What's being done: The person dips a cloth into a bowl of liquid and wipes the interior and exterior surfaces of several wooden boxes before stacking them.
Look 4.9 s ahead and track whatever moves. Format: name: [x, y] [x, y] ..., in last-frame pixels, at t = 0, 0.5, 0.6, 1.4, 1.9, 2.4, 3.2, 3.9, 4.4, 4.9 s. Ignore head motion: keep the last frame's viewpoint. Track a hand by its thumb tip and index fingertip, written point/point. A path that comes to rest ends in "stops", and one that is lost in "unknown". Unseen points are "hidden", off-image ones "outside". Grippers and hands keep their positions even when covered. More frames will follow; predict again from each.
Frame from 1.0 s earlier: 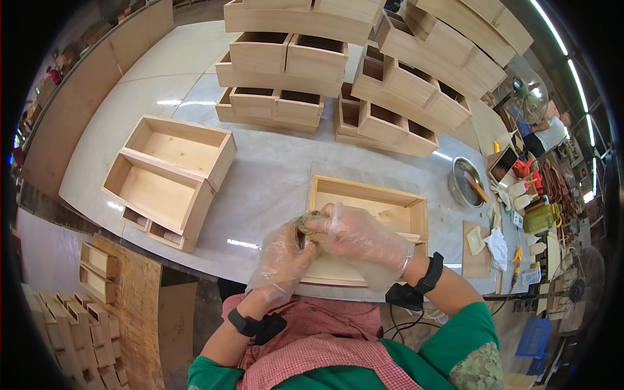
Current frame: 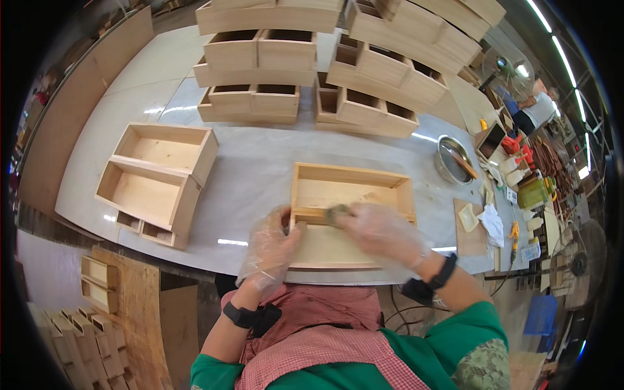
small olive-green cloth: [337, 215] [317, 158] [311, 165] [293, 210] [315, 267] [326, 260] [353, 211] [426, 197] [403, 182] [418, 223]
left hand: [300, 225]/[291, 211] [303, 225]/[293, 211] [303, 226]/[293, 211] [312, 272]/[302, 216] [312, 270]/[303, 214] [309, 270]/[305, 216] [311, 220]/[317, 201] [304, 224]/[306, 210] [302, 227]/[305, 213] [299, 223]/[302, 207]
right hand: [348, 225]/[347, 220] [341, 166]/[331, 163] [332, 174]/[323, 170] [305, 232]/[300, 223] [342, 283]/[330, 272] [357, 278]/[346, 268] [368, 218]/[363, 212] [429, 207]/[425, 200] [415, 188]/[417, 182] [419, 234]/[416, 222]

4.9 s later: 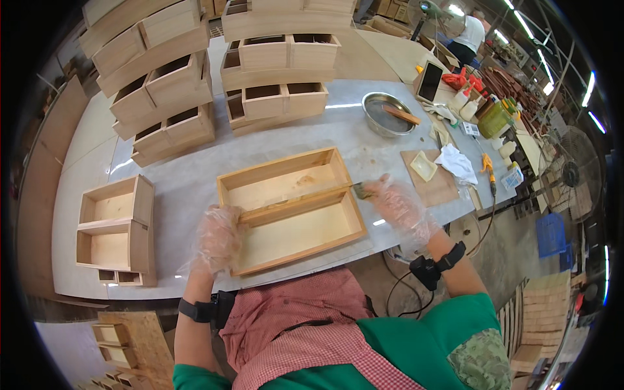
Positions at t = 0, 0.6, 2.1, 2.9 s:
small olive-green cloth: [363, 190] [368, 222] [351, 205] [353, 208]
left hand: [242, 230]/[239, 215] [255, 288]/[228, 250] [261, 288]/[247, 282] [244, 260]/[241, 250]
right hand: [368, 201]/[361, 189] [374, 230]/[369, 223] [363, 215]/[363, 209] [359, 218]/[364, 204]

